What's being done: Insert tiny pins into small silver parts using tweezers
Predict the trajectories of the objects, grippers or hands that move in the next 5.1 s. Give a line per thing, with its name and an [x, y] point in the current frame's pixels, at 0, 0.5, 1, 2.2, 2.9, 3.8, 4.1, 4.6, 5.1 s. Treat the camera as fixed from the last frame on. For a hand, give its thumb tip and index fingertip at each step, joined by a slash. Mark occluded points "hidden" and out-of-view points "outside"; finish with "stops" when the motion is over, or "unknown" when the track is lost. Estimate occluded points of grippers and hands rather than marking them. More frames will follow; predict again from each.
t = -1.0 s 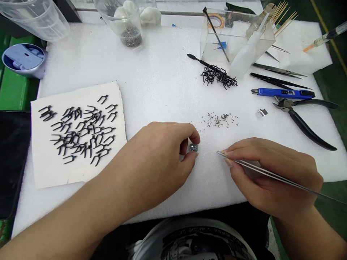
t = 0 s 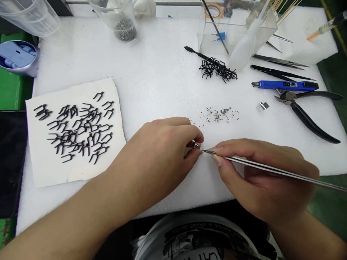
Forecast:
long silver tweezers: [275, 170] [277, 170] [276, 172] [277, 181] [277, 182] [274, 190] [274, 191] [277, 208] [268, 206]
right hand: [223, 159]/[223, 158] [219, 153]/[218, 153] [220, 154]/[216, 153] [215, 155]/[213, 153] [215, 154]/[212, 151] [215, 157]/[211, 156] [214, 160]/[214, 163] [216, 160]/[219, 170] [214, 162]/[212, 162]

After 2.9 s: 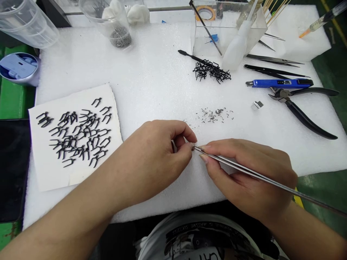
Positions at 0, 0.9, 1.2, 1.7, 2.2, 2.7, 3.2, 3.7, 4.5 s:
long silver tweezers: [267, 180] [264, 188] [263, 189] [266, 206] [259, 203] [260, 199] [256, 192] [257, 190] [254, 192]
right hand: [209, 155]/[206, 152] [209, 157]/[204, 157] [208, 160]/[208, 163] [209, 161]/[212, 170] [207, 162]/[205, 163] [208, 161]/[208, 165] [205, 162]/[203, 158] stops

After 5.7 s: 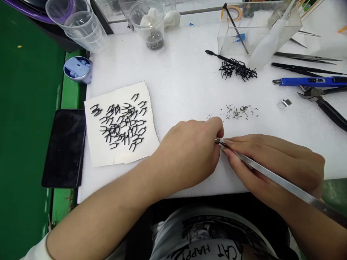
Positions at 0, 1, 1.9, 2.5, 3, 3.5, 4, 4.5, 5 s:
long silver tweezers: [285, 183] [291, 182] [290, 187] [292, 187] [294, 178] [301, 170] [289, 165] [289, 163] [285, 172]
left hand: [215, 143]/[217, 139] [217, 147]/[221, 140] [215, 146]/[219, 140] [214, 144]/[218, 139] [214, 142]/[218, 140] [222, 136]/[216, 137] [217, 136]/[217, 138] [213, 137]/[216, 136] [209, 137]/[216, 136]
right hand: [232, 155]/[227, 149] [233, 155]/[229, 150] [232, 157]/[229, 149] [232, 157]/[232, 151] [236, 152]/[233, 146] [242, 153]/[244, 147] [243, 154]/[245, 152] [243, 153]/[243, 150] [240, 158]/[240, 156]

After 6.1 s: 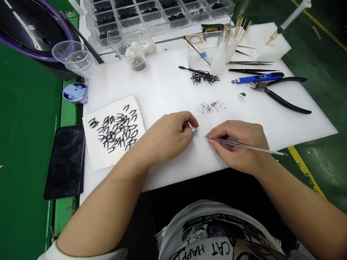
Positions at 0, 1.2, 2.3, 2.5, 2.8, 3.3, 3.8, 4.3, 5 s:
long silver tweezers: [245, 146] [255, 130] [233, 128] [233, 131] [232, 142] [239, 137] [244, 135] [241, 127] [231, 129]
left hand: [186, 130]/[196, 129] [194, 135]/[195, 131] [196, 133]/[192, 133] [195, 134]/[195, 133] [192, 136]/[196, 132] [195, 131]/[196, 133] [195, 130]/[196, 132] [189, 134]/[200, 127] [194, 133]/[193, 133]
right hand: [213, 140]/[212, 141] [212, 132]/[212, 131] [207, 129]/[207, 131] [208, 129]/[207, 131] [208, 134]/[207, 137] [208, 133]/[207, 135] [208, 131]/[207, 130] [211, 133]/[210, 126] [211, 132]/[210, 129]

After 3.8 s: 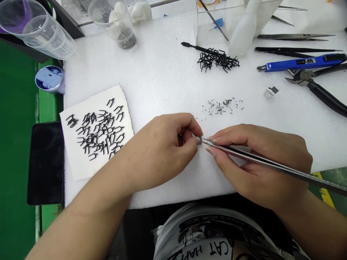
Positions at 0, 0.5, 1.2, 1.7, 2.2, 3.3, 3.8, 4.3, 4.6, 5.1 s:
long silver tweezers: [277, 167] [274, 154] [256, 153] [256, 154] [259, 156] [258, 157] [264, 153] [282, 159] stops
left hand: [198, 142]/[200, 143] [191, 145]/[206, 135] [197, 144]/[196, 142] [200, 146]/[197, 143] stops

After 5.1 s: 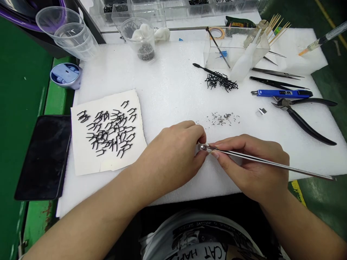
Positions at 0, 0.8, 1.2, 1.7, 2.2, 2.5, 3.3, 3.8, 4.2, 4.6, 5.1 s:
long silver tweezers: [268, 162] [274, 152] [264, 159] [265, 164] [267, 165] [256, 168] [252, 164] [263, 164] [260, 166] [265, 147] [238, 157]
small silver metal part: [203, 147] [196, 143] [193, 139] [197, 148] [192, 147] [193, 147] [192, 148] [194, 146] [198, 143] [188, 143] [180, 140]
left hand: [203, 150]/[202, 147] [193, 147]/[203, 142] [192, 145]/[195, 139] [195, 152]/[199, 147] [186, 148]/[196, 146] [189, 149]/[197, 147] [188, 149]/[197, 147] [191, 148]/[195, 145] [196, 147]/[198, 143] [186, 148]/[191, 143] [176, 145]/[179, 139]
right hand: [216, 154]/[215, 149] [223, 149]/[227, 142] [223, 154]/[223, 148] [215, 154]/[216, 148] [215, 153]/[214, 147] [210, 156]/[208, 150] [208, 154]/[207, 151] [214, 154]/[213, 150] [216, 154]/[217, 151] [213, 144]/[215, 136] [205, 146]/[201, 143]

